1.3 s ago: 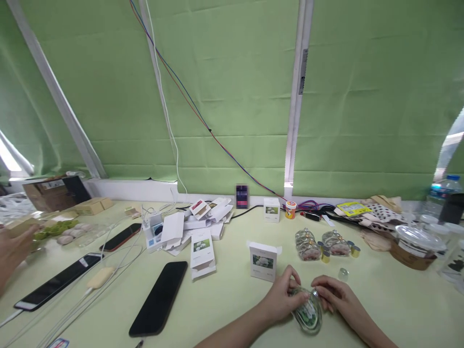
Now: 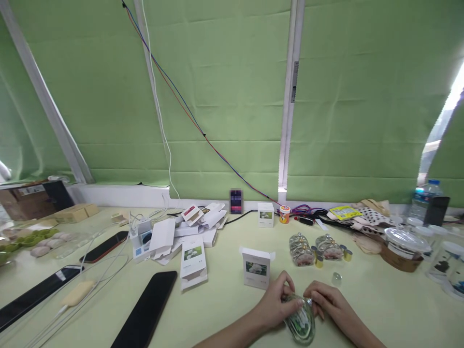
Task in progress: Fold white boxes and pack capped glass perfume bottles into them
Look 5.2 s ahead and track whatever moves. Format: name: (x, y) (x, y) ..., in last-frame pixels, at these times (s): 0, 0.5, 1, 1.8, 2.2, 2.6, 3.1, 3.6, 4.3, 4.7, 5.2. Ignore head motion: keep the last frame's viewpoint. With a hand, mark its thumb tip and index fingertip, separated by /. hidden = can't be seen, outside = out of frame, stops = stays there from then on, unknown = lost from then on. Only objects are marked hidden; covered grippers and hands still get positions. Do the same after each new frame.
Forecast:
oval glass perfume bottle with green label: (300, 320) (301, 318) (301, 315) (297, 303) (298, 305) (297, 305) (296, 304) (296, 303) (297, 303) (297, 306) (297, 306)
small silver bottle collar: (310, 301) (341, 345) (323, 314) (303, 280) (304, 280) (303, 284) (304, 292) (304, 295) (308, 299) (306, 290) (305, 288)
left hand: (305, 303)/(293, 292) (306, 302)/(293, 292) (304, 298)/(293, 289) (297, 287)/(288, 283) (297, 287)/(288, 284) (298, 289)/(289, 285) (300, 293)/(287, 286) (301, 296)/(287, 286) (304, 301)/(289, 287) (300, 294)/(289, 287) (298, 293)/(289, 286)
right hand: (311, 287)/(303, 294) (317, 284)/(307, 279) (324, 308)/(319, 312) (304, 275)/(302, 277) (304, 277)/(304, 278) (304, 282)/(304, 282) (303, 290)/(305, 293) (301, 290)/(308, 298) (301, 284)/(313, 304) (305, 275)/(312, 301) (305, 286)/(303, 287)

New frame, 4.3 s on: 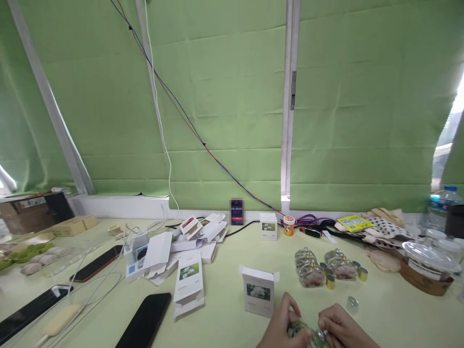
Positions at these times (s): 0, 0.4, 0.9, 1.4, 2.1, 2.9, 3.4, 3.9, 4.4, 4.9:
oval glass perfume bottle with green label: (308, 338) (308, 343) (308, 344) (309, 346) (310, 347) outside (312, 341) (314, 344) (317, 337) (317, 335)
small silver bottle collar: (321, 334) (318, 323) (317, 321) (319, 327) (319, 324) (321, 329) (318, 313) (324, 322) (317, 317) (317, 316)
clear perfume cap: (352, 304) (352, 304) (352, 304) (352, 304) (352, 304) (352, 304) (352, 304) (352, 304) (342, 298) (332, 293)
left hand: (317, 337)/(298, 317) (311, 327)/(298, 317) (309, 325)/(298, 316) (312, 332)/(300, 320) (311, 332)/(301, 320) (314, 336)/(303, 324) (312, 328)/(302, 316) (316, 339)/(305, 320) (316, 338)/(310, 318) (316, 346)/(310, 322)
right hand: (312, 312)/(328, 339) (316, 302)/(326, 335) (317, 317)/(314, 317) (315, 314)/(323, 328) (317, 315)/(326, 330) (318, 315)/(325, 330) (322, 309)/(312, 308) (323, 319)/(334, 335) (342, 287)/(337, 290) (339, 294)/(332, 289)

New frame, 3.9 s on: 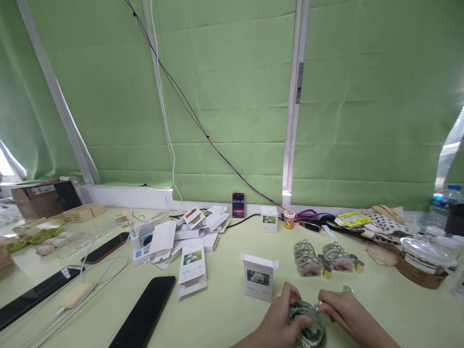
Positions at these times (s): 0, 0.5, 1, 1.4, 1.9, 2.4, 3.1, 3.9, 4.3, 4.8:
oval glass perfume bottle with green label: (308, 325) (312, 319) (312, 317) (313, 318) (309, 320) (308, 316) (271, 261) (266, 277) (263, 278) (260, 274)
clear perfume cap: (347, 290) (337, 285) (328, 281) (314, 305) (312, 307) hidden hidden hidden hidden hidden
white perfume box with flower picture: (258, 278) (258, 278) (258, 278) (258, 278) (258, 278) (258, 278) (273, 285) (269, 288) (267, 286) (263, 286)
left hand: (311, 320)/(301, 304) (311, 319)/(306, 303) (311, 327)/(306, 306) (312, 327)/(306, 307) (312, 331)/(307, 305) (248, 271)/(239, 249) (258, 294)/(263, 273) (255, 294)/(261, 272) (249, 295)/(257, 272) (251, 291)/(254, 271)
right hand: (318, 303)/(328, 318) (338, 276)/(333, 279) (335, 283)/(328, 278) (323, 305)/(309, 296) (315, 324)/(307, 295) (318, 317)/(303, 290) (284, 266)/(277, 250) (276, 281)/(265, 278) (273, 279)/(264, 278) (270, 296)/(262, 278)

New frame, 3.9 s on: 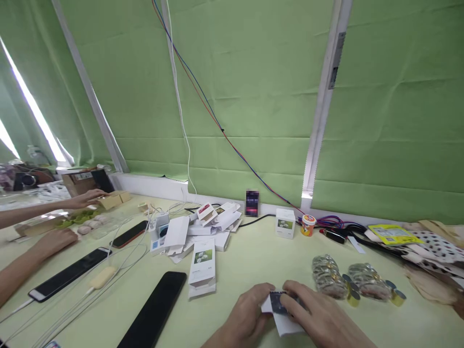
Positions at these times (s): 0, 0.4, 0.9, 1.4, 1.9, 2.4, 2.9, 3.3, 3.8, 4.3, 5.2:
oval glass perfume bottle with green label: (281, 303) (277, 299) (273, 292) hidden hidden hidden hidden hidden hidden hidden hidden
white perfume box with flower picture: (283, 310) (281, 308) (276, 305) (280, 299) (281, 301) (283, 302) (283, 307) (285, 307) (289, 316) (285, 311) (284, 302)
left hand: (267, 312)/(275, 292) (259, 311)/(270, 291) (262, 306)/(266, 286) (271, 303)/(258, 282) (272, 309)/(273, 294) (275, 319)/(275, 299) (276, 322)/(277, 296) (275, 324)/(283, 305) (282, 336)/(289, 318) (281, 333)/(283, 317) (274, 323)/(275, 304)
right hand: (293, 311)/(280, 302) (289, 303)/(279, 299) (284, 320)/(276, 297) (301, 281)/(299, 266) (296, 295)/(290, 278) (298, 292)/(287, 295) (300, 305)/(290, 313) (298, 302)/(286, 305) (302, 309)/(295, 318) (297, 303)/(287, 306) (294, 294)/(283, 296)

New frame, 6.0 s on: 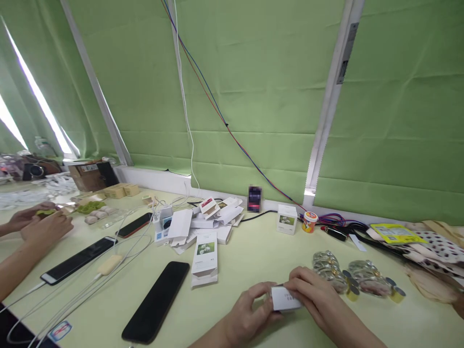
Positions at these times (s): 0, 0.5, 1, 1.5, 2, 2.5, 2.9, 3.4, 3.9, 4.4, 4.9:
white perfume box with flower picture: (286, 299) (286, 304) (286, 304) (286, 303) (286, 291) (285, 287) (282, 289) (281, 281) (281, 291) (289, 301) (303, 321)
left hand: (276, 317)/(278, 298) (275, 321)/(278, 313) (274, 317)/(277, 302) (278, 322)/(279, 307) (275, 307)/(279, 289) (271, 301)/(278, 279) (272, 306)/(272, 271) (280, 314)/(276, 275) (277, 306)/(273, 269) (276, 296)/(281, 283) (301, 337)/(287, 287)
right hand: (295, 289)/(285, 296) (295, 290)/(290, 301) (294, 290)/(287, 300) (291, 289)/(285, 296) (291, 277)/(288, 277) (295, 286)/(290, 269) (290, 288)/(286, 274) (290, 281)/(289, 262) (286, 303)/(288, 270) (298, 277)/(291, 268) (298, 278)/(286, 280)

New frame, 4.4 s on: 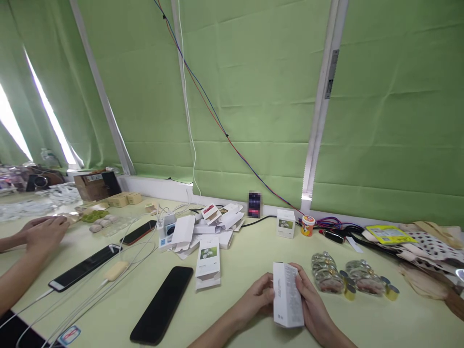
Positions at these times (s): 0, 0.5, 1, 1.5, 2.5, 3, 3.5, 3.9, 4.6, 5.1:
white perfume box with flower picture: (288, 295) (301, 313) (305, 321) (284, 291) (285, 227) stops
flat white carton with flower picture: (208, 262) (208, 262) (208, 262) (208, 262) (208, 262) (208, 262) (208, 262) (228, 267) (271, 270) (275, 265)
left hand: (277, 293)/(281, 282) (301, 330)/(287, 286) (308, 344)/(292, 283) (280, 303)/(278, 280) (284, 243)/(271, 223) (284, 248)/(273, 232) (250, 267)/(250, 249) (236, 272)/(223, 248) (270, 273)/(265, 257) (277, 293)/(259, 247)
right hand: (296, 275)/(291, 268) (297, 276)/(286, 279) (300, 273)/(288, 273) (306, 272)/(294, 265) unknown

